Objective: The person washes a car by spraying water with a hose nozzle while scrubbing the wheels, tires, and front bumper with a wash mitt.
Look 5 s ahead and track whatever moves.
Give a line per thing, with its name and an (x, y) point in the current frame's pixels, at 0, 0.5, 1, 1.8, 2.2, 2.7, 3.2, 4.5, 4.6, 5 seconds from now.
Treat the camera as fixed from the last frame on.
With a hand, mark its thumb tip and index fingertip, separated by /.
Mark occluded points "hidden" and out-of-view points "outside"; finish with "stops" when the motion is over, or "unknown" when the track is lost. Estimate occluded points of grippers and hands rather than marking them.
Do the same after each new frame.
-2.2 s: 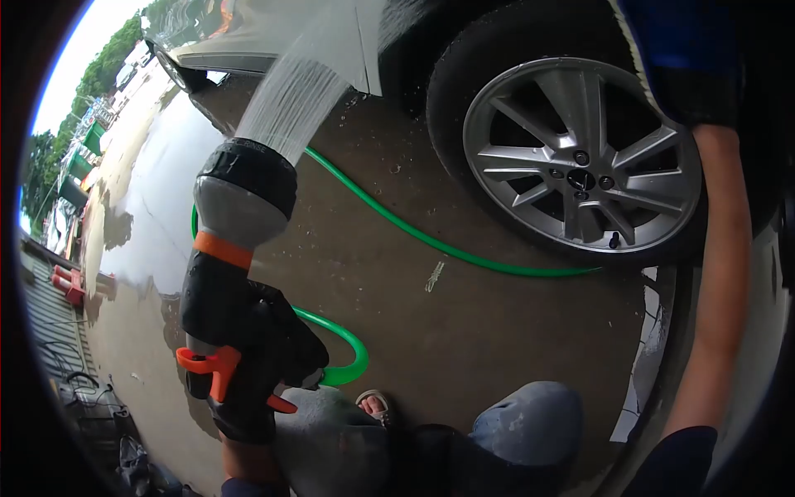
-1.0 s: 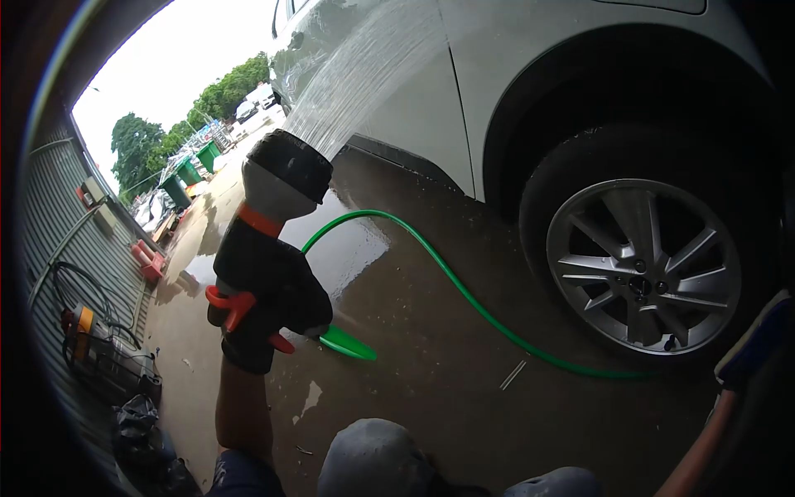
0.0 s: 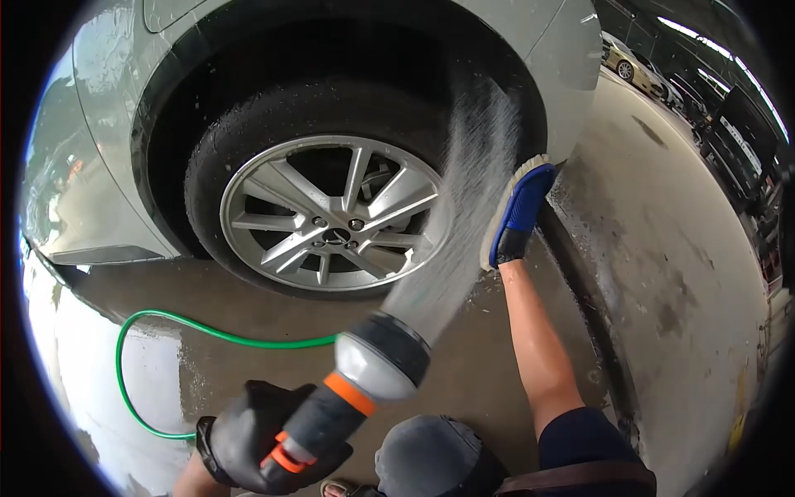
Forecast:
grey and orange spray nozzle on green hose: (352, 391) (403, 395) (422, 387) (426, 379) (431, 382) (422, 364) (455, 443) (557, 237) (561, 235) (575, 221)
blue and cream wash mitt: (518, 211) (525, 218) (523, 224) (517, 241) (515, 274) (507, 286) (579, 342) (497, 248) (480, 257) (510, 240)
left hand: (336, 458)/(331, 428) (390, 462)/(382, 422) (396, 444)/(391, 417) (405, 432)/(393, 415) (405, 431)/(395, 410) (386, 413)/(381, 391) outside (588, 262)/(577, 255) (593, 259)/(587, 260) (609, 247)/(599, 248)
right hand: (498, 192)/(530, 162) (527, 193)/(546, 176) (545, 185)/(528, 192) (520, 192)/(494, 179) (524, 242)/(500, 233) (517, 255)/(494, 249) (585, 308)/(559, 297) (504, 227)/(482, 225) (486, 234)/(466, 232) (525, 240)/(500, 239)

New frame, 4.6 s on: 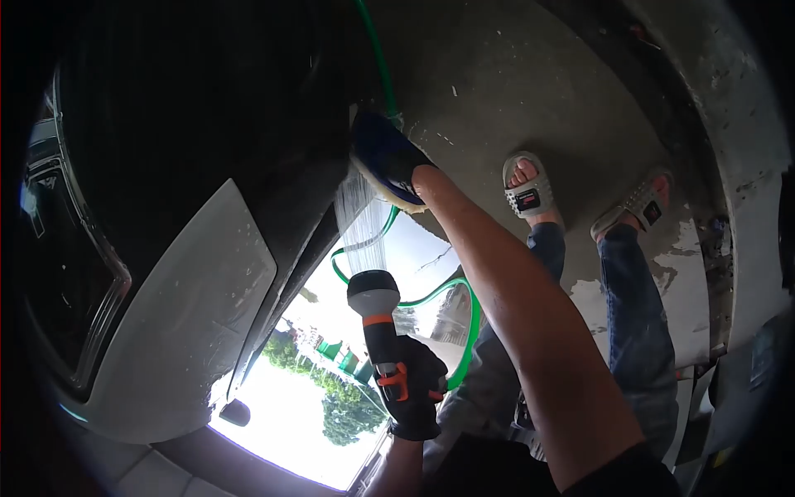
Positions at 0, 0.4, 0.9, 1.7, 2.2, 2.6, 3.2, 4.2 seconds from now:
grey and orange spray nozzle on green hose: (379, 326) (369, 343) (340, 356) (335, 446) (346, 433) (315, 435) (289, 437) (308, 437)
blue and cream wash mitt: (388, 162) (380, 180) (429, 249) (469, 330) (192, 213) (130, 202) (578, 327) (676, 329)
left hand: (424, 360)/(420, 354) (425, 378)/(417, 368) (403, 395)/(402, 388) (393, 481)/(385, 478) (385, 473)/(383, 465) (342, 471)/(343, 473) (330, 476)/(323, 479) (372, 479)/(368, 477)
right hand: (366, 132)/(351, 135) (400, 153)/(377, 154) (425, 189)/(378, 195) (445, 354)/(437, 294) (137, 189)/(149, 147) (114, 179)/(104, 146) (552, 274)/(548, 240) (721, 285)/(698, 236)

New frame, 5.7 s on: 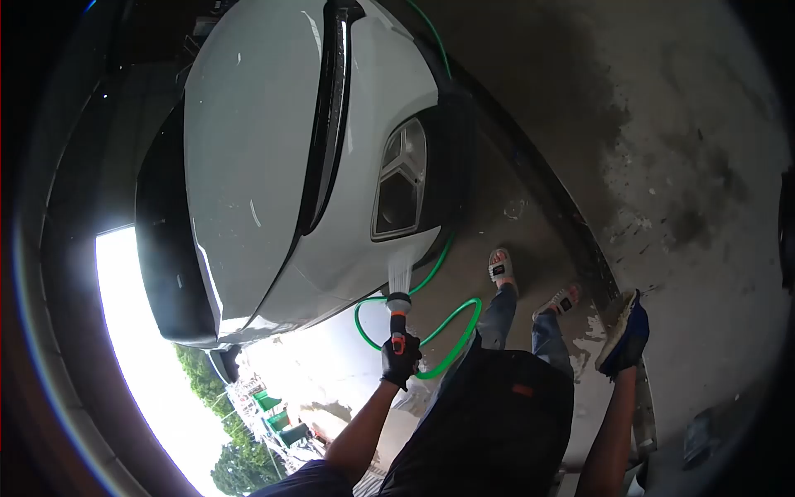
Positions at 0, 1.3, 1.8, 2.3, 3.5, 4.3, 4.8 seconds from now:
grey and orange spray nozzle on green hose: (397, 319) (544, 105) (649, 192) outside outside (511, 30) (509, 37)
blue and cream wash mitt: (624, 333) hidden hidden hidden hidden (454, 19) (466, 17)
left hand: (416, 339)/(415, 344) (571, 117)/(562, 134) (648, 169)/(658, 177) outside outside (518, 15)/(520, 10) (516, 24)/(521, 18)

